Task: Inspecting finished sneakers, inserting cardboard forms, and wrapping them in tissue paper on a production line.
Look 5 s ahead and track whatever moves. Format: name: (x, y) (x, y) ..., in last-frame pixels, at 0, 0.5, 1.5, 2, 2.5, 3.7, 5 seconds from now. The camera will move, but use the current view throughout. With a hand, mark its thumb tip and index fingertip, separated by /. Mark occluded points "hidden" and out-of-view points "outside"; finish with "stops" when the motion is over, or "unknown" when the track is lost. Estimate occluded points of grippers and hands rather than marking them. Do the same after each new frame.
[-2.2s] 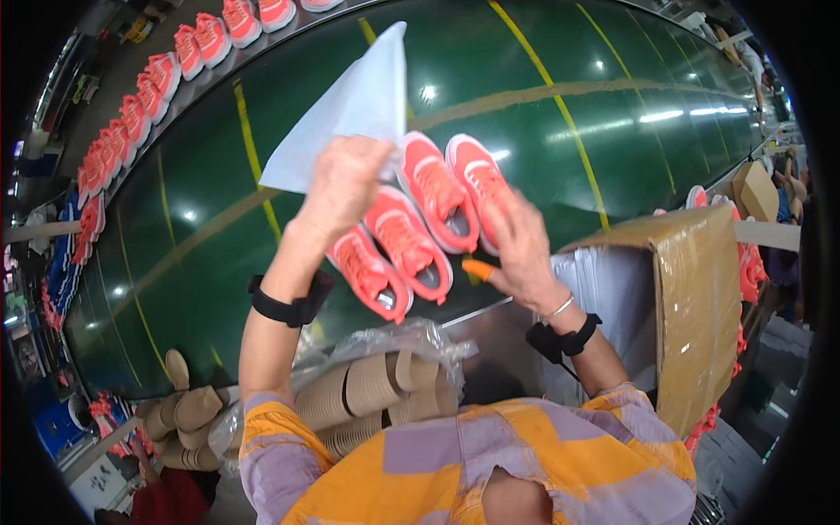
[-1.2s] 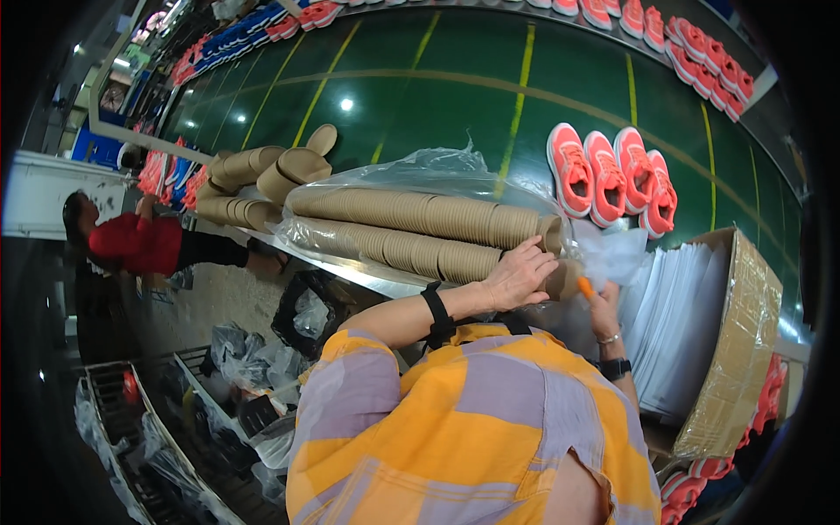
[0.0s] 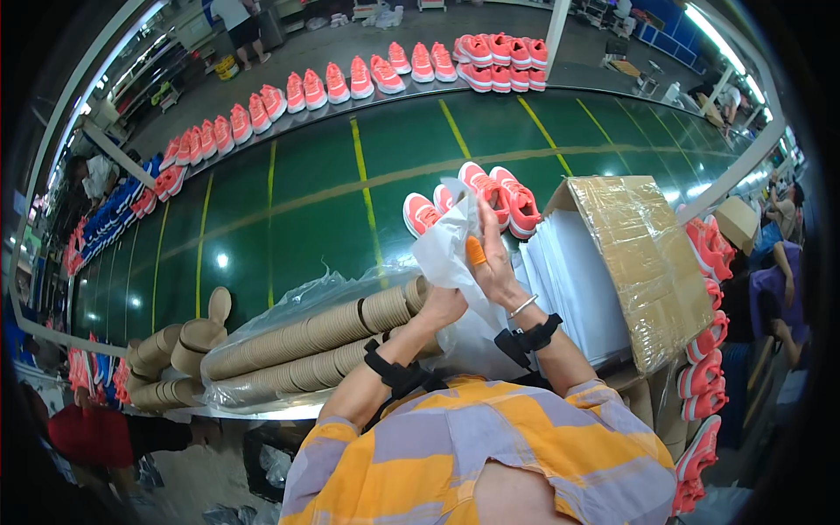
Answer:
coral pink sneaker: (482, 190) (490, 183) (500, 174) (485, 186) stops
coral pink sneaker: (514, 199) (524, 193) (533, 187) (438, 195) (441, 195) (458, 176) (512, 184)
white tissue paper sheet: (450, 249) (471, 177) (444, 212) (410, 201) (489, 233) (483, 223) hidden
left hand: (472, 274)/(469, 247) (488, 225)/(504, 218) (443, 212)/(440, 203) (410, 199)/(405, 191) (464, 226)/(460, 209) (471, 212)/(468, 205) (426, 330)/(421, 290)
right hand: (466, 238)/(483, 197) (471, 184)/(532, 151) (525, 209)/(544, 196) (447, 245)/(456, 210) (504, 243)/(502, 224) (483, 222)/(481, 202) (427, 318)/(428, 316)

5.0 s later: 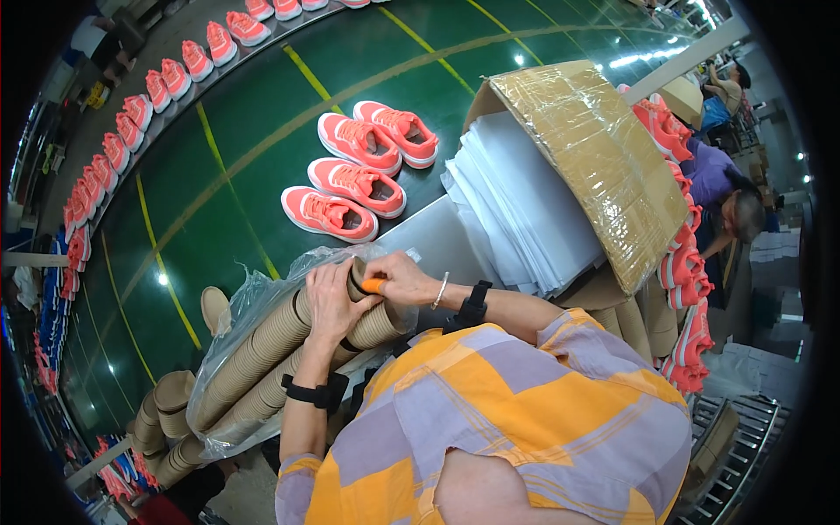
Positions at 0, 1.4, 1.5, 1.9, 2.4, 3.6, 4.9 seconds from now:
coral pink sneaker: (329, 214) (329, 214) (329, 214) (329, 214) (329, 214) (356, 165) (356, 154)
coral pink sneaker: (357, 186) (357, 186) (357, 186) (357, 186) (357, 186) (357, 186) (303, 165)
white tissue paper sheet: hidden (431, 138) (414, 168) (442, 189) (408, 166) (378, 181) hidden
brown cardboard shoe form: (362, 280) (450, 115) (478, 145) hidden hidden hidden hidden
brown cardboard shoe form: (215, 310) (215, 310) (215, 310) (215, 310) (215, 310) (215, 310) (192, 248)
left hand: (375, 302)/(353, 263) (481, 300)/(478, 257) (464, 225)/(470, 195) (452, 189)/(452, 173) (408, 188)/(393, 159) (370, 166)/(360, 172) (181, 246)/(180, 230)
right hand: (371, 288)/(371, 286) (409, 147)/(454, 87) (428, 164)/(497, 110) (444, 214)/(477, 181) (423, 198)/(434, 151) (386, 180)/(382, 162) (364, 212)/(351, 200)

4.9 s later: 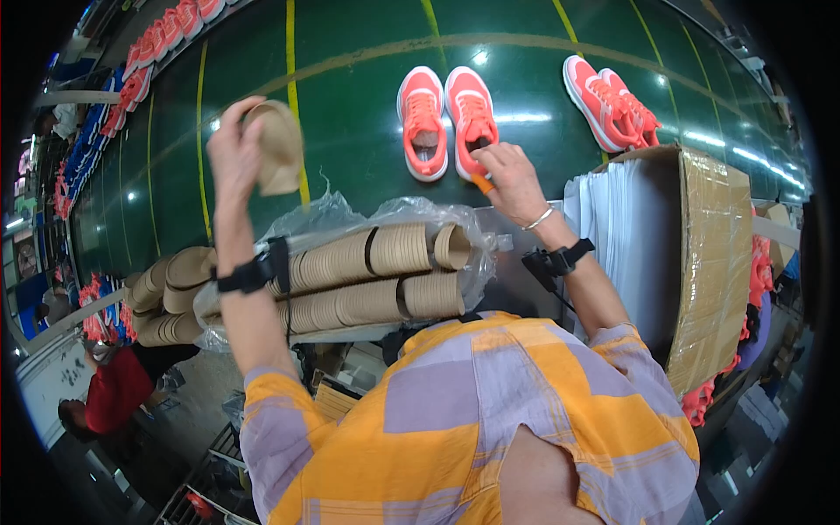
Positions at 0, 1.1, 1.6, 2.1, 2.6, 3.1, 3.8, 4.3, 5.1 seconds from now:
coral pink sneaker: (421, 122) (421, 122) (421, 122) (421, 122) (421, 122) (421, 122) (421, 122) (543, 110) (471, 57)
coral pink sneaker: (472, 122) (511, 157) (511, 157) (511, 157) (511, 157) (511, 157) (511, 157) (511, 157) (503, 86)
white tissue paper sheet: hidden hidden hidden hidden (590, 154) (607, 225) (614, 214) (594, 157) (534, 167)
brown cardboard shoe form: (274, 147) (238, 327) stops
brown cardboard shoe form: hidden (442, 292) (490, 294) (522, 311) (556, 194) (639, 190) hidden hidden hidden
left hand: (256, 131)/(261, 112) (435, 306)/(434, 277) (478, 323)/(486, 266) (510, 344)/(516, 316) (565, 237)/(573, 190) (519, 335)/(538, 270) (596, 214)/(598, 186) (535, 131)/(547, 119) (493, 119)/(493, 111)
right hand: (483, 178)/(479, 161) (462, 287)/(463, 287) (529, 301)/(528, 296) (637, 175)/(640, 162) (589, 173)/(608, 149) (579, 194)/(658, 152) (610, 176)/(644, 156) (598, 196)/(613, 160) (555, 195)/(559, 163)

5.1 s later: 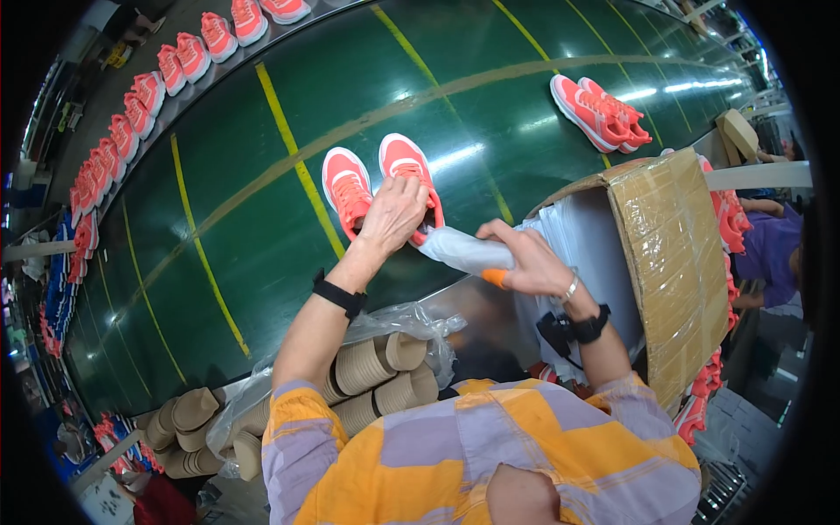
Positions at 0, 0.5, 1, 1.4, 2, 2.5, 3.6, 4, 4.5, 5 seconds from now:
coral pink sneaker: (349, 192) (349, 192) (349, 192) (349, 192) (415, 181) (521, 127) (544, 117) stops
coral pink sneaker: (409, 177) (412, 183) (420, 182) (423, 171) (449, 155) (578, 96) stops
white tissue paper sheet: (465, 249) (443, 208) (443, 204) (445, 187) hidden hidden hidden hidden hidden hidden
left hand: (416, 203)/(413, 195) (436, 197)/(421, 201) (436, 190)/(418, 199) (440, 181)/(420, 188) (393, 213)/(358, 174) (485, 188)/(478, 149) (299, 225)/(274, 217) (298, 217)/(274, 210) (306, 213)/(281, 205) (312, 209)/(288, 202)
right hand: (493, 270)/(488, 236) (446, 218)/(450, 181) (439, 207)/(441, 156) (441, 191)/(445, 166) (442, 181)/(452, 167) (494, 165)/(502, 150) (440, 212)/(441, 185) (437, 205)/(440, 179) (446, 201)/(448, 175) (427, 192)/(425, 167)

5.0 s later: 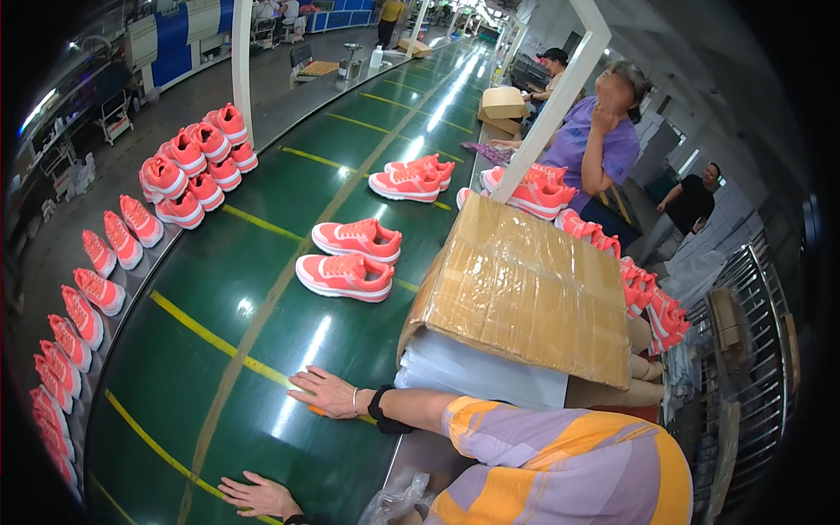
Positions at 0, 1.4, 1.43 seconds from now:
left hand: (243, 476)/(222, 482) (254, 457)/(231, 463) (254, 457)/(231, 463)

